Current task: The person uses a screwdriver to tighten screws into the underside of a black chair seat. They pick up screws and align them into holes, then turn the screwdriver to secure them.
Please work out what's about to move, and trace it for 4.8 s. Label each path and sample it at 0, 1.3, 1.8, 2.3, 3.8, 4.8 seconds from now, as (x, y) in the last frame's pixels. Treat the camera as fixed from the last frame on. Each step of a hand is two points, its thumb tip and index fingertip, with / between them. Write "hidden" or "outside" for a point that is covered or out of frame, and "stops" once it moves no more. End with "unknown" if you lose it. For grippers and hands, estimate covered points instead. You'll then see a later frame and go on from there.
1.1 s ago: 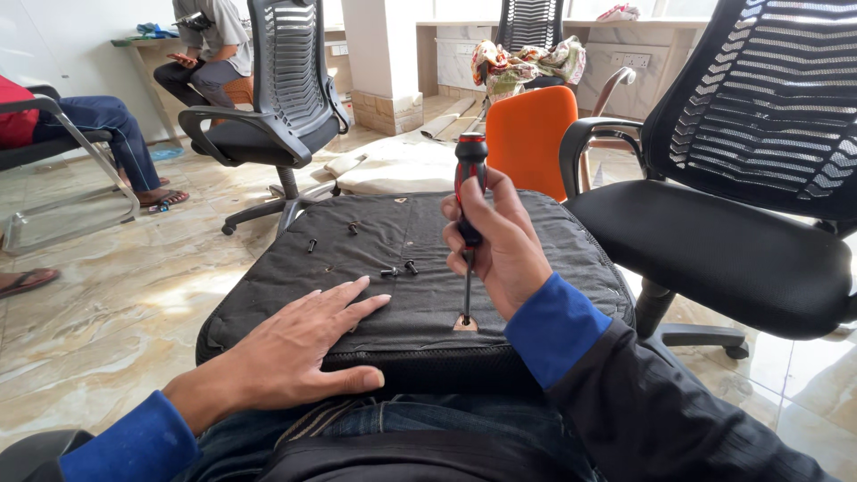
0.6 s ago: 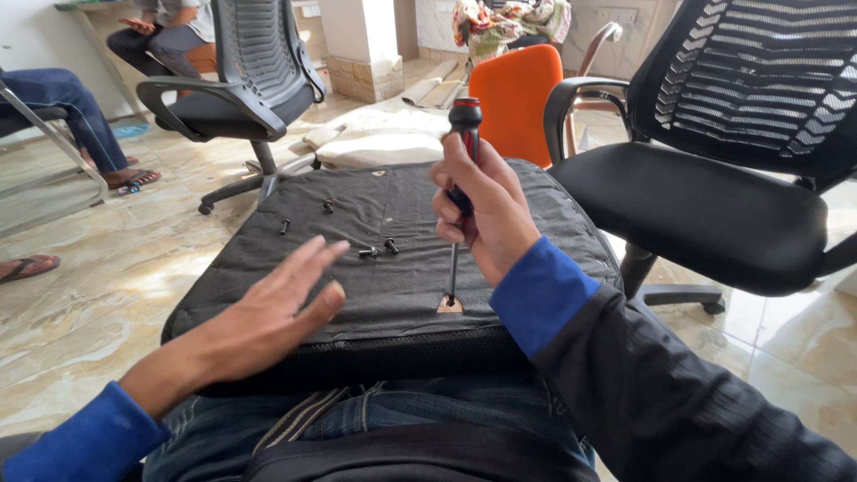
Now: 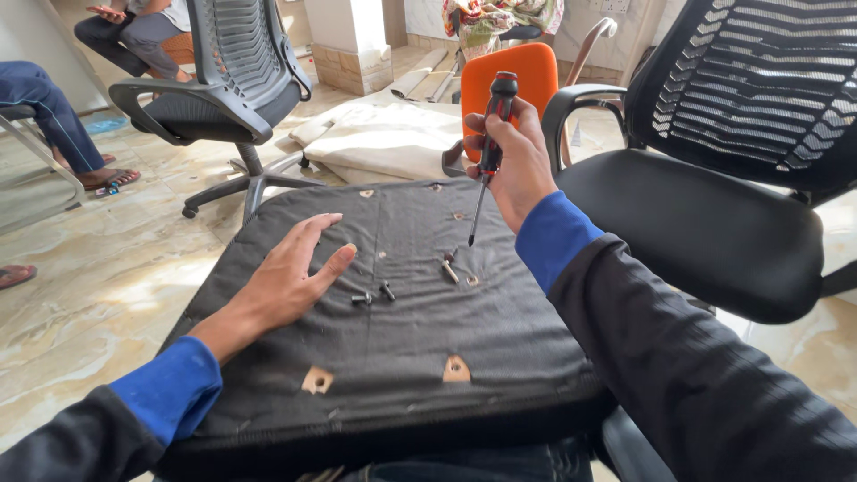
red and black screwdriver: (491, 145) (460, 116) (459, 111) (463, 112) (464, 125) (452, 128)
black fabric chair seat: (395, 301) (411, 273) (414, 272) (415, 269) (420, 257) (420, 257)
small black screw: (471, 240) (447, 182) (442, 167) (447, 168) (448, 179) (448, 182)
left hand: (350, 253)/(335, 214) (403, 218)/(387, 194) (408, 215)/(392, 192) (408, 211)/(394, 192) (399, 210)/(392, 202) (386, 221)/(384, 209)
right hand: (493, 114)/(494, 96) (452, 120)/(466, 70) (451, 114)/(468, 67) (453, 115)/(468, 69) (489, 93)/(460, 116) (472, 98)/(443, 121)

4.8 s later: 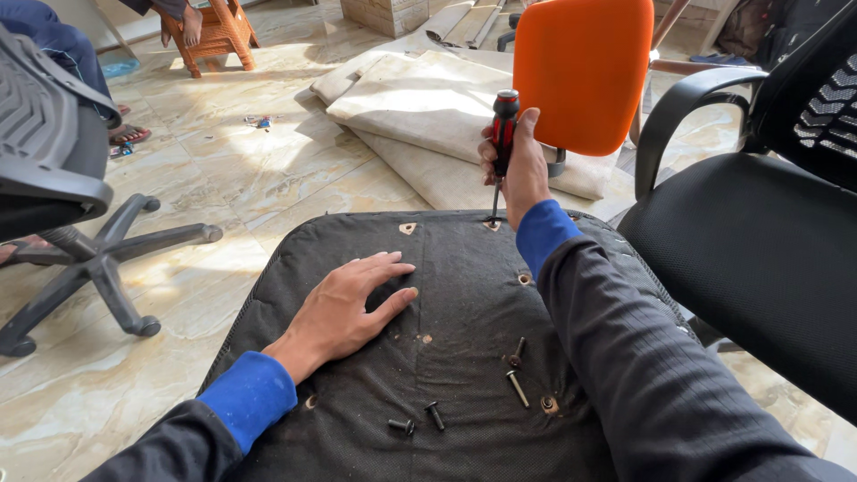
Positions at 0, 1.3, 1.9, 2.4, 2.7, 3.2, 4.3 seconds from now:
red and black screwdriver: (502, 147) (599, 120) (715, 113) (722, 116) (712, 140) (796, 146) (785, 111)
black fabric chair seat: (458, 355) (533, 368) (575, 377) (590, 375) (604, 372) (618, 372) (623, 357)
small black screw: (493, 221) (587, 212) (638, 212) (655, 214) (675, 241) (708, 248) (713, 212)
left hand: (412, 296)/(408, 269) (486, 292)/(485, 261) (526, 299)/(526, 262) (544, 293)/(540, 259) (564, 291)/(558, 261) (584, 285)/(585, 256) (584, 275)/(585, 245)
right hand: (535, 108)/(488, 135) (644, 94)/(584, 119) (785, 88)/(693, 101) (793, 95)/(705, 113) (751, 116)/(705, 129) (842, 114)/(784, 119) (853, 84)/(797, 65)

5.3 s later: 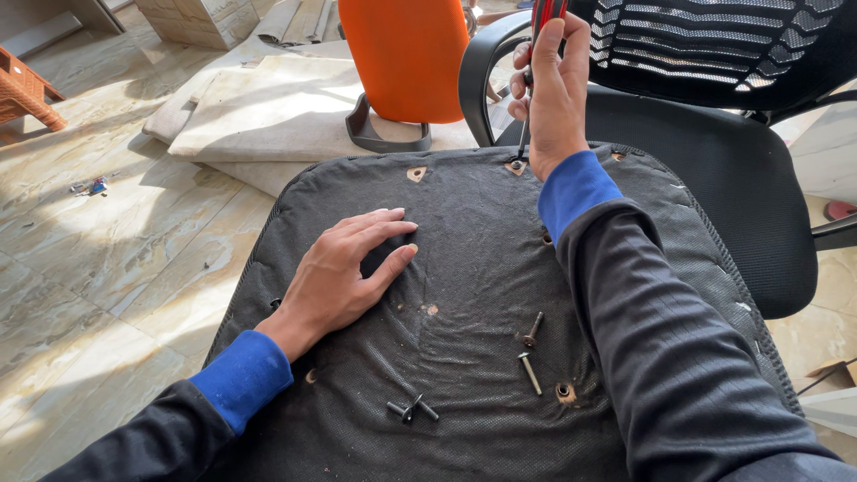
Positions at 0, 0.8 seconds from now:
right hand: (556, 30)/(540, 24) (545, 30)/(511, 46)

